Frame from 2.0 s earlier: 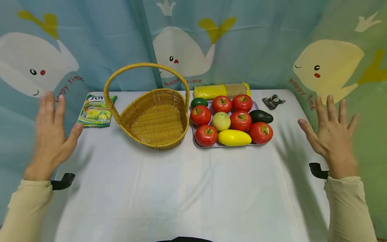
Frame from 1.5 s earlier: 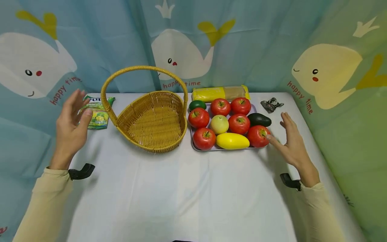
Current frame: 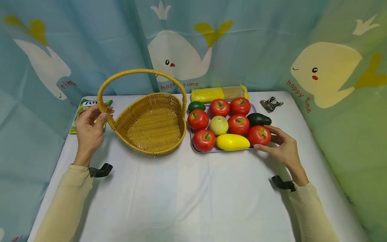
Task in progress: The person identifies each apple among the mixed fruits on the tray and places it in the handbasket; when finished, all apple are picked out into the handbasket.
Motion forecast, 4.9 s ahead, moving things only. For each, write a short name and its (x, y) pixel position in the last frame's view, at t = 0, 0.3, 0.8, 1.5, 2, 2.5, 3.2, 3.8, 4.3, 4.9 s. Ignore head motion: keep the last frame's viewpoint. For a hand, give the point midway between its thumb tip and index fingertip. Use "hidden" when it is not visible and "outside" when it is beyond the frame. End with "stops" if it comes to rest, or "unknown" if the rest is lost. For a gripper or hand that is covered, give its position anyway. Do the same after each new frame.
red apple: (259, 136) (263, 136) (264, 130) (248, 121) (230, 117) (214, 115) (187, 120) (161, 122) (148, 118) (143, 115)
right hand: (268, 136) (273, 136) (273, 128) (256, 119) (237, 116) (220, 114) (195, 118) (168, 121) (155, 116) (149, 114)

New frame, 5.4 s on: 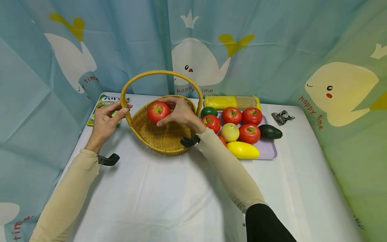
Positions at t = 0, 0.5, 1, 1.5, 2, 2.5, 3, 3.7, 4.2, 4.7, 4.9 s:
right hand: (165, 113) (164, 111) (164, 111) (163, 113) (164, 115) (164, 115) (165, 116) (165, 116) (164, 112) (172, 118) (178, 125)

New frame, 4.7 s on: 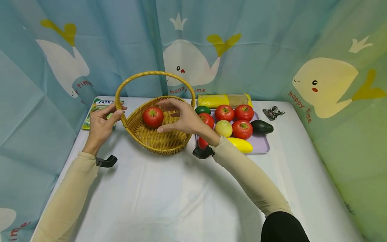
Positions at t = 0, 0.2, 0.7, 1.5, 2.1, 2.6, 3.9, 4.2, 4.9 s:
red apple: (203, 143) (203, 143) (203, 143) (203, 143) (203, 143) (212, 140) (207, 136) (205, 132) (184, 122)
right hand: (165, 117) (172, 123) (192, 138) (214, 140) (215, 142) (214, 143) (211, 138) (210, 135) (191, 126)

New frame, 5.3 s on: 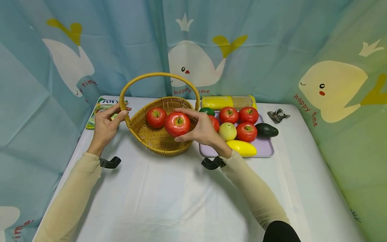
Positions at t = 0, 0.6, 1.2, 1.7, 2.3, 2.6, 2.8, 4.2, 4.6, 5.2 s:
red apple: (177, 124) (173, 115) (170, 108) (171, 106) (172, 106) (173, 107) (173, 107) (171, 111) stops
right hand: (182, 124) (177, 113) (174, 108) (176, 106) (178, 106) (179, 107) (179, 108) (176, 110) stops

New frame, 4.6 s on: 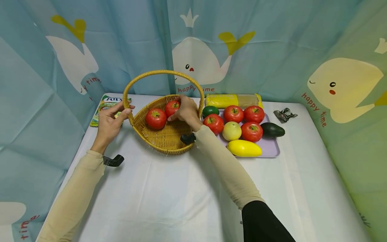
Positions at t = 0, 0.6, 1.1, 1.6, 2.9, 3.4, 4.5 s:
right hand: (179, 109) (180, 108) (179, 117) (193, 129) (218, 123) (218, 124) (219, 121)

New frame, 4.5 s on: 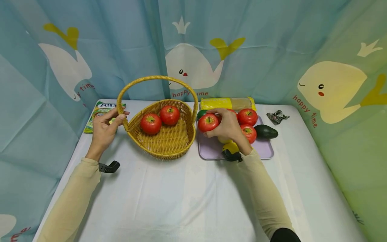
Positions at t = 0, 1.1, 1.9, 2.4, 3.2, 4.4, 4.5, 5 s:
red apple: (208, 124) (204, 127) (189, 132) (176, 132) (162, 129) (157, 134) (156, 135) (151, 137)
right hand: (213, 124) (207, 125) (193, 130) (179, 130) (166, 127) (161, 134) (160, 135) (155, 139)

